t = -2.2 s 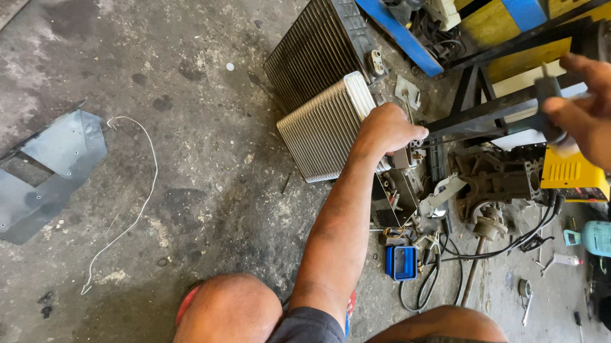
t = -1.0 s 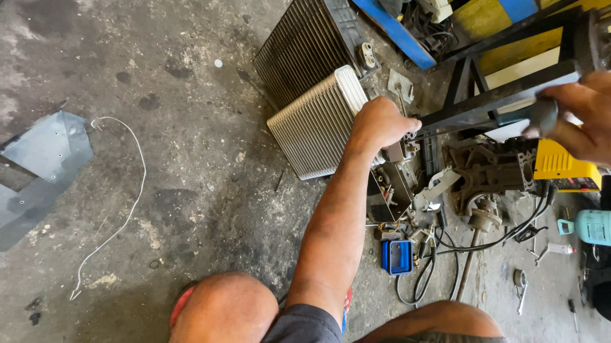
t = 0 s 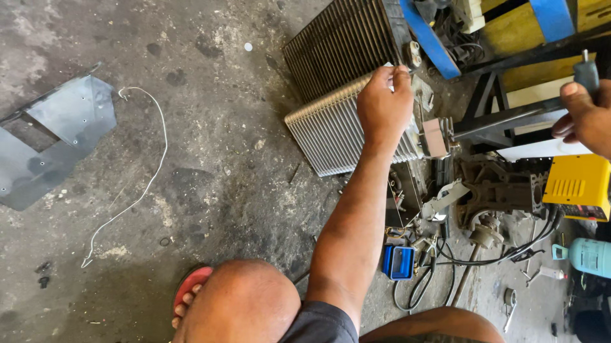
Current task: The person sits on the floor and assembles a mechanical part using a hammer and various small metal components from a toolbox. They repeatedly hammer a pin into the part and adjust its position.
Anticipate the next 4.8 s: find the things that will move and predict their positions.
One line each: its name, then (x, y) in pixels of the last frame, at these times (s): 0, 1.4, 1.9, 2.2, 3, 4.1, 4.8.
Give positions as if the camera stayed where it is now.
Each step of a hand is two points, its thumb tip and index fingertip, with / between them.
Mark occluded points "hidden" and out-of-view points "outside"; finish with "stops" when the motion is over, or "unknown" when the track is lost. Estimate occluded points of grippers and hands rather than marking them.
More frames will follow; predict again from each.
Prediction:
silver finned evaporator core with valve block: (348, 124) (336, 126) (336, 121) (343, 123) (339, 135) (336, 142) (347, 146)
blue and black T-handle hex key: (578, 95) (549, 100) (539, 95) (515, 111) (516, 118) hidden (517, 120)
left hand: (404, 67)/(401, 70) (432, 120)/(434, 117) (430, 128)/(417, 132) (415, 129)/(407, 131) (386, 115)/(381, 115) (386, 114)/(380, 108) (391, 113)/(389, 116)
right hand: (569, 88)/(571, 102) (527, 101)/(564, 120) (543, 87)/(546, 77) (537, 112)/(514, 103) (543, 103)/(500, 118) unknown

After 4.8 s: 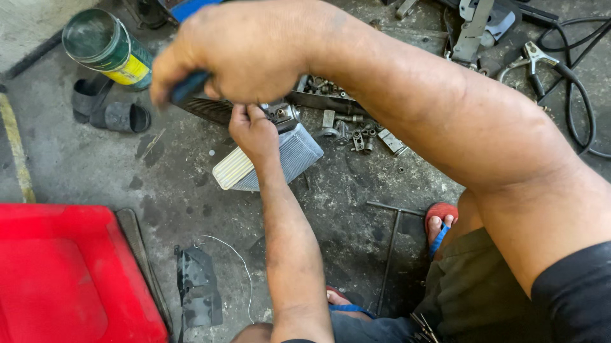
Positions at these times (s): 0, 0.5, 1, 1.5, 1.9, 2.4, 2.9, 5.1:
blue and black T-handle hex key: (191, 86) (218, 99) (233, 49) (235, 75) (218, 95) (212, 112) (225, 60) hidden
left hand: (250, 99)/(257, 94) (248, 98)/(245, 89) (252, 100)/(260, 101) (256, 100)/(265, 105) (262, 99)/(269, 101) (264, 103)/(269, 102) (257, 104)/(265, 106) (240, 97)/(253, 92)
right hand: (217, 96)/(170, 85) (217, 150)/(234, 112) outside/(204, 28) (210, 57)/(219, 61) (244, 96)/(204, 90) (211, 145)/(212, 108) (211, 7)/(191, 31) unknown

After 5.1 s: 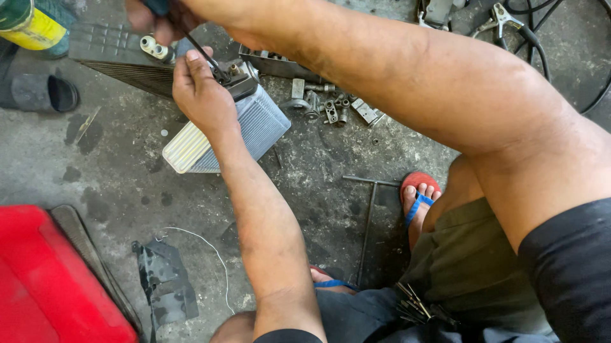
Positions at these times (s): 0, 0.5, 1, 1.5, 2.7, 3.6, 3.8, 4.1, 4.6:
blue and black T-handle hex key: hidden (156, 10) (115, 15) outside (104, 1) (139, 4) outside outside outside

